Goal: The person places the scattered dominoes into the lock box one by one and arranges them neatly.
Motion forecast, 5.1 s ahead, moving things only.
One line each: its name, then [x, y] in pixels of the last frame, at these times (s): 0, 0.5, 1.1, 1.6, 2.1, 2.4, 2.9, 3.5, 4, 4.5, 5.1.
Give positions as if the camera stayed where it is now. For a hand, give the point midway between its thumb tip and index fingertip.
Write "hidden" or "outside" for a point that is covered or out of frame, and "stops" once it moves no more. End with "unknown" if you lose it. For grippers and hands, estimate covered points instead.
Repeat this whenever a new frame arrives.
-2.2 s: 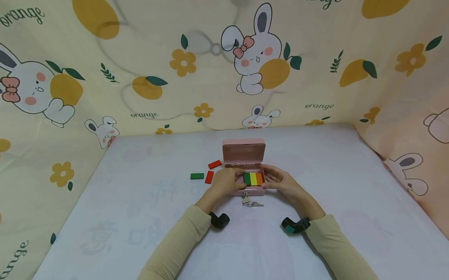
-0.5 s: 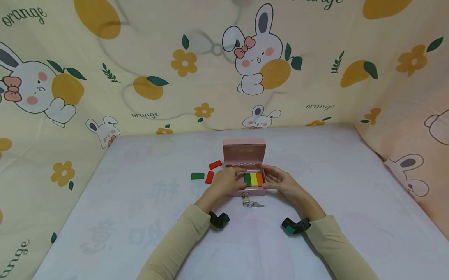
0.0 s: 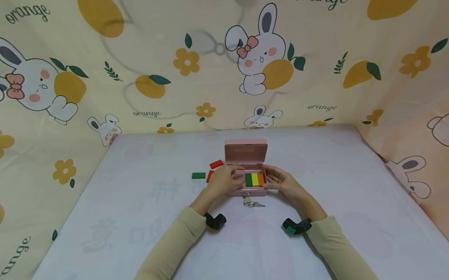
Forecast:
left hand: [249, 175] [245, 174] [235, 174] [227, 173] [220, 173] [218, 174] stops

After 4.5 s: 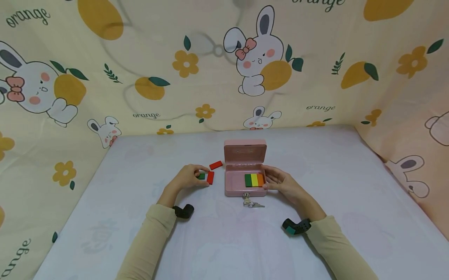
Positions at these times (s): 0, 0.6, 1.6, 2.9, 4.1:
red domino: [210, 177] [212, 177] [218, 175] [228, 174] [237, 177]
left hand: [214, 178] [216, 177] [221, 177] [232, 176] [241, 178]

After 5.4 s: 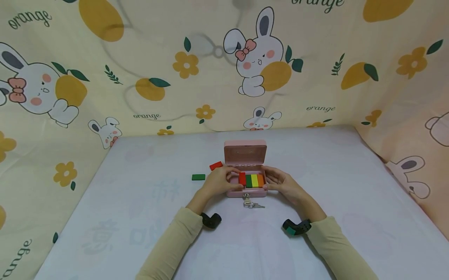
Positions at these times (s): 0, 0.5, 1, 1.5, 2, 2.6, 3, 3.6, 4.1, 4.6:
left hand: [246, 179] [246, 180] [247, 180] [246, 181] [245, 182] [246, 181] [246, 181] [245, 177] [241, 177] [231, 174]

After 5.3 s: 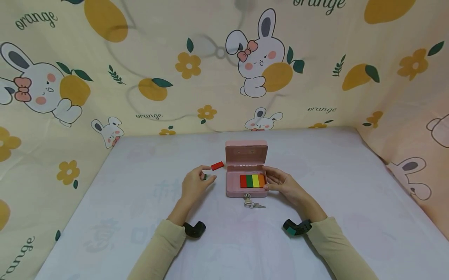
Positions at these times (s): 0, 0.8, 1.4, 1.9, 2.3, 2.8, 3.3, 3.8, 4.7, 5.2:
green domino: [205, 177] [205, 177] [201, 177] [202, 177] [201, 177] [201, 177] [205, 176] [213, 176] [222, 175] [227, 174]
left hand: [218, 173] [203, 175] [207, 176] [205, 178] [205, 178] [205, 177] [210, 177] [217, 176] [226, 175] [232, 175]

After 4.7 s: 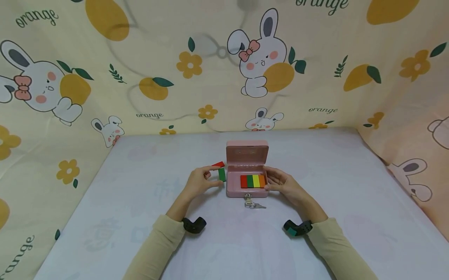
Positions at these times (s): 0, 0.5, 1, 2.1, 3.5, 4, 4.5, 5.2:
green domino: [222, 175] [228, 174] [234, 176] [238, 180] stops
left hand: [226, 175] [232, 175] [238, 176] [242, 180] [242, 181] [242, 181] [242, 178] [231, 170]

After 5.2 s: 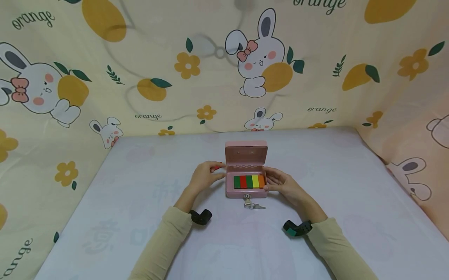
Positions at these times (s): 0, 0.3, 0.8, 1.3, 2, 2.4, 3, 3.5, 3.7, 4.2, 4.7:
left hand: [230, 170] [226, 169] [221, 168] [219, 167] [217, 173] [219, 171] [221, 169] stops

